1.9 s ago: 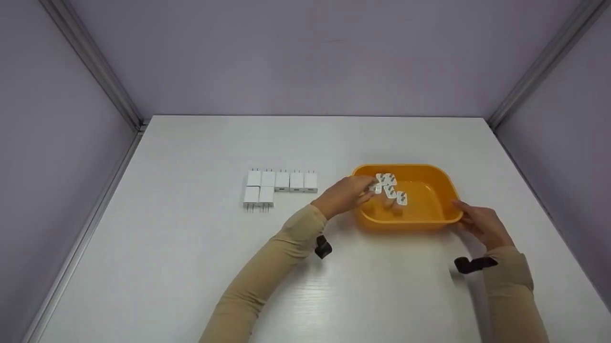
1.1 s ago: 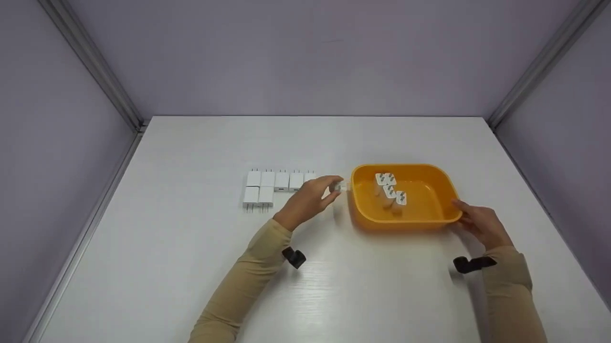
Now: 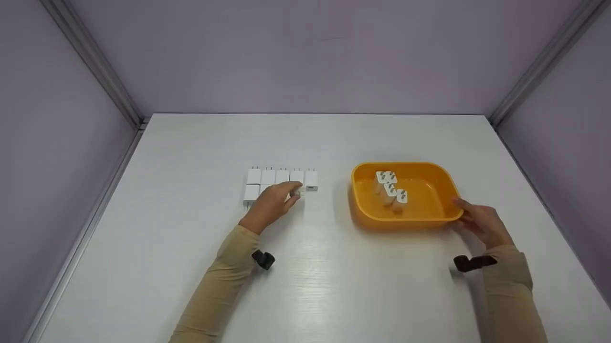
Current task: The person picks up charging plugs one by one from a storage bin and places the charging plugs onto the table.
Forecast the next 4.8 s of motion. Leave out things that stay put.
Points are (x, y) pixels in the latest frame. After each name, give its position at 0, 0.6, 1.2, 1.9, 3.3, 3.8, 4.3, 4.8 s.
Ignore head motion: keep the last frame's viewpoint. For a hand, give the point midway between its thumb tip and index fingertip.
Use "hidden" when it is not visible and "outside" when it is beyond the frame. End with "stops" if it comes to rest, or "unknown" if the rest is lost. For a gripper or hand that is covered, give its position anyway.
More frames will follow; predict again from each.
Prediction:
white charging plug: (299, 191) (285, 194) (284, 196) (283, 198) hidden hidden (283, 193) (283, 193)
left hand: (302, 190) (287, 192) (285, 194) (283, 197) (292, 197) (304, 194) (320, 194) (337, 194)

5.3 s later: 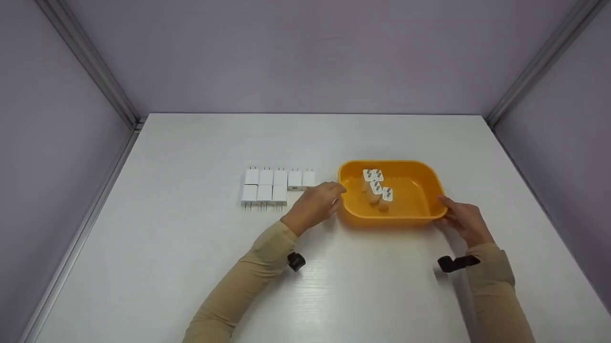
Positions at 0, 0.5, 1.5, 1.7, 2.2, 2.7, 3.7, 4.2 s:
left hand: (343, 194) (362, 194) (384, 188) (386, 192) (378, 189) stops

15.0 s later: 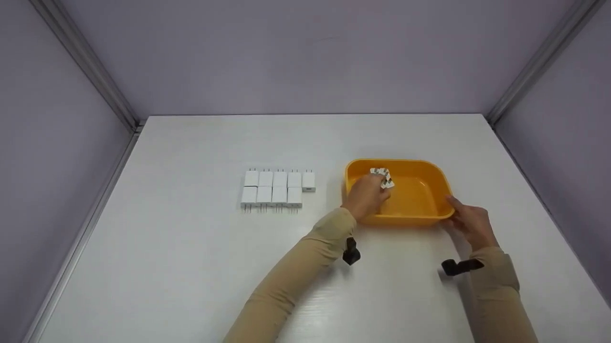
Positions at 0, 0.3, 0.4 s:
white charging plug: (387, 183) (381, 176) (378, 174)
left hand: (388, 187) (383, 179) (380, 176)

